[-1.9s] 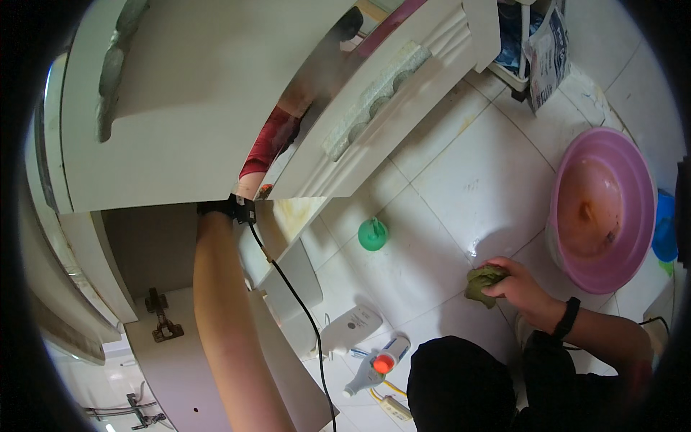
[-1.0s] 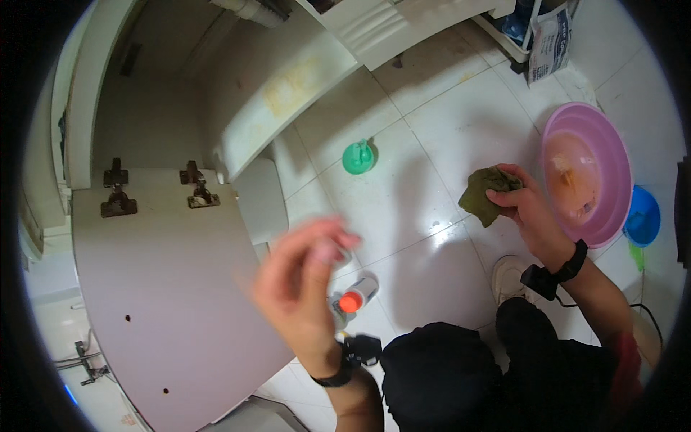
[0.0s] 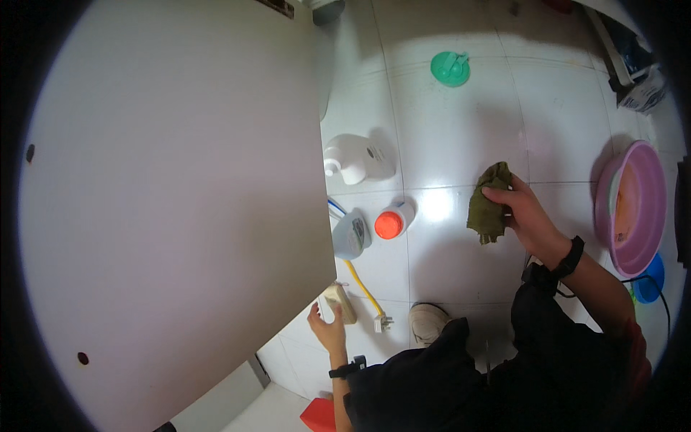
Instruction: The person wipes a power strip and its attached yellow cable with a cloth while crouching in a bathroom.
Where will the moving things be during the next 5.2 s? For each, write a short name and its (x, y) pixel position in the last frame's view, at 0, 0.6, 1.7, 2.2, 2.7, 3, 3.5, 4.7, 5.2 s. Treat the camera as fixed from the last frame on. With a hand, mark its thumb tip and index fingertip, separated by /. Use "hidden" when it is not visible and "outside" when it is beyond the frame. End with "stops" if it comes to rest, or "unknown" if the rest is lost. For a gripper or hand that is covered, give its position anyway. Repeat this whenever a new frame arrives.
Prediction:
olive green cloth: (489, 205) (505, 212) (538, 208) (556, 206) (512, 233) (505, 230) (511, 224) (490, 229) (495, 231)
cream power strip with yellow cable: (339, 303) (340, 303) (442, 294) (490, 242) (495, 229) (490, 225) (487, 235) (476, 226) (478, 236)
left hand: (340, 306)/(318, 303) (360, 307)/(326, 308) (437, 319)/(439, 271) (488, 276)/(480, 210) (507, 256)/(503, 201) (508, 252)/(493, 195) (498, 247)/(500, 199) (477, 234)/(463, 196) (481, 239)/(465, 203)
right hand: (489, 184)/(486, 179) (507, 195)/(503, 192) (539, 205)/(538, 178) (548, 228)/(558, 169) (520, 266)/(507, 258) (525, 251)/(516, 226) (517, 261)/(505, 240) (502, 250)/(494, 227) (497, 253)/(491, 228)

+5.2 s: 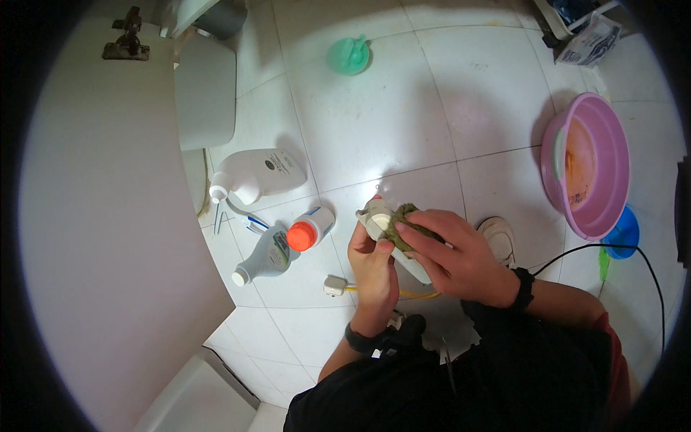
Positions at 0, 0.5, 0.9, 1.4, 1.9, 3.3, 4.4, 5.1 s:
olive green cloth: (408, 227) (406, 202) (412, 199) (404, 194) (390, 197) (397, 220) (397, 244) (401, 244)
cream power strip with yellow cable: (391, 235) (399, 227) (404, 231) (404, 232) (392, 226) (384, 217) (361, 214) (359, 217)
left hand: (395, 237)/(379, 199) (391, 235)/(367, 197) (414, 232)/(372, 193) (408, 226)/(375, 192) (379, 220)/(369, 191) (352, 214)/(381, 196) (354, 211)/(362, 188) (349, 212)/(365, 198)
right hand: (417, 250)/(400, 226) (410, 221)/(400, 192) (419, 226)/(410, 195) (415, 220)/(406, 187) (403, 228)/(392, 197) (423, 247)/(399, 224) (414, 262)/(395, 244) (418, 262)/(399, 241)

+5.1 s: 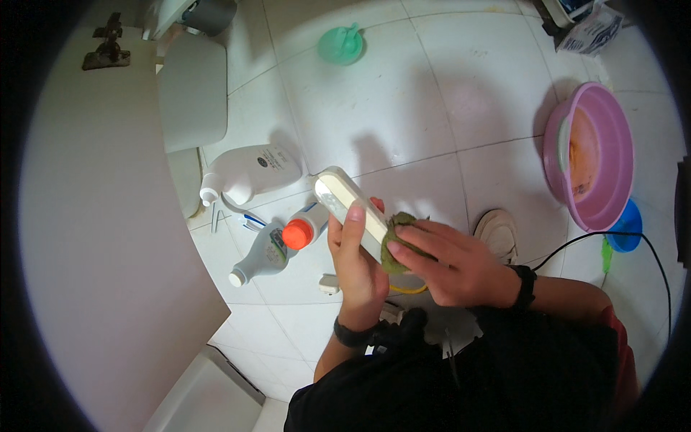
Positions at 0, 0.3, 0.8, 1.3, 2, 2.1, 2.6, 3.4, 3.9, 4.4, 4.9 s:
olive green cloth: (399, 242) (390, 232) (391, 244) (390, 222) (391, 243) (374, 216) (364, 217) (392, 219) (390, 219) (388, 212) (400, 222)
cream power strip with yellow cable: (355, 214) (359, 211) (350, 211) (362, 210) (356, 211) (364, 216) (367, 224) (378, 231) (387, 229) (390, 234) (393, 236)
left hand: (344, 209)/(361, 193) (347, 209)/(370, 194) (318, 210)/(354, 181) (325, 209)/(363, 174) (322, 211)/(360, 178) (328, 211)/(363, 181) (339, 222)/(364, 190) (357, 230)/(381, 208) (366, 223)/(389, 211) (372, 229)/(390, 215) (374, 228)/(390, 210)
right hand: (418, 259)/(397, 239) (410, 256)/(392, 229) (405, 263)/(388, 240) (410, 247)/(393, 220) (407, 264)/(383, 249) (401, 240)/(377, 221) (395, 241)/(368, 220) (415, 240)/(389, 218) (415, 240)/(386, 219) (410, 236)/(386, 213) (412, 246)/(391, 228)

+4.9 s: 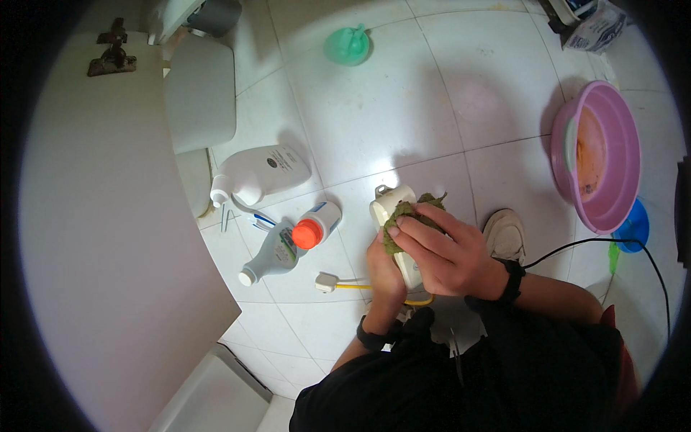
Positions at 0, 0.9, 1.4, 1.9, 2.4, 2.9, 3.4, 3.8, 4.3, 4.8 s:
olive green cloth: (406, 222) (411, 231) (411, 232) (409, 231) (401, 222) (419, 238) (417, 240) (413, 238) (417, 215) (419, 225)
cream power strip with yellow cable: (399, 235) (393, 238) (391, 241) (391, 238) (391, 246) (397, 262) (396, 263) (398, 255) (403, 257) (395, 252)
left hand: (380, 228)/(396, 210) (379, 249)/(391, 225) (374, 256)/(391, 231) (382, 254)/(392, 228) (395, 254)/(397, 231) (407, 281)/(403, 238) (409, 288)/(396, 234) (415, 273)/(392, 228) (405, 269)/(402, 239) (400, 262)/(400, 240)
right hand: (417, 246)/(396, 229) (423, 257)/(397, 240) (422, 262)/(397, 244) (418, 263)/(395, 242) (420, 254)/(393, 229) (432, 259)/(407, 241) (435, 260)/(412, 246) (431, 259)/(409, 256) (433, 231)/(412, 225) (427, 243)/(407, 245)

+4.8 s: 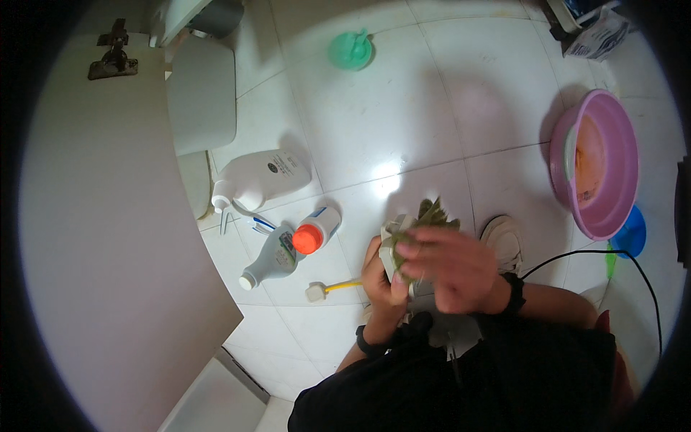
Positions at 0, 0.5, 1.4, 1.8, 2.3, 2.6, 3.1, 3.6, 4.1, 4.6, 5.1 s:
olive green cloth: (421, 232) (418, 212) (454, 206) (479, 322) (371, 373) (336, 364) (284, 309) (292, 285) (277, 298) (270, 297) (267, 298)
cream power strip with yellow cable: (396, 257) (407, 259) (417, 219) (434, 321) (343, 380) (308, 364) (267, 304) (280, 275) (273, 286) (264, 284) (264, 286)
left hand: (401, 268)/(402, 245) (383, 256)/(404, 237) (405, 174)/(438, 197) (426, 289)/(458, 285) (352, 372)/(381, 359) (309, 364)/(334, 356) (264, 296)/(283, 295) (274, 267)/(292, 269) (266, 276)/(285, 283) (255, 274)/(274, 279) (253, 274)/(271, 279)
right hand: (429, 250)/(409, 252) (424, 216)/(412, 207) (455, 218)/(444, 211) (477, 330)/(471, 292) (377, 378)/(388, 353) (331, 367)/(345, 354) (286, 313)/(294, 300) (293, 289)/(301, 277) (275, 304)/(285, 298) (266, 304)/(276, 297) (264, 307)/(273, 300)

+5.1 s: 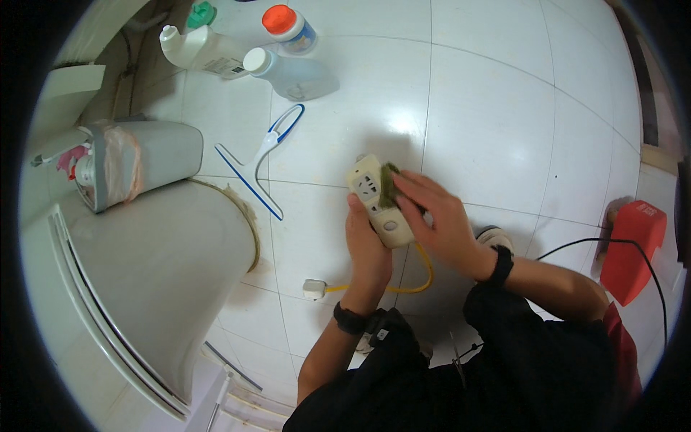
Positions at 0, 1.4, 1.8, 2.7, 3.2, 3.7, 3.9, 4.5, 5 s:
olive green cloth: (389, 187) (403, 225) (392, 217) (404, 187) (411, 212) (411, 187) (413, 180) (433, 204) (420, 192)
cream power strip with yellow cable: (379, 202) (381, 193) (375, 190) (387, 194) (384, 191) (396, 198) (403, 208) stops
left hand: (344, 197)/(375, 187) (368, 191)/(370, 187) (364, 194)/(367, 192) (372, 196)/(370, 184) (374, 194)/(390, 183) (424, 219)/(387, 183) (430, 218)/(384, 181) (426, 228)/(375, 186) (428, 223)/(380, 185)
right hand: (403, 205)/(398, 180) (423, 240)/(398, 223) (423, 232)/(393, 213) (426, 202)/(413, 178) (427, 230)/(404, 210) (430, 212)/(411, 187) (435, 203)/(419, 171) (439, 211)/(438, 197) (439, 204)/(425, 181)

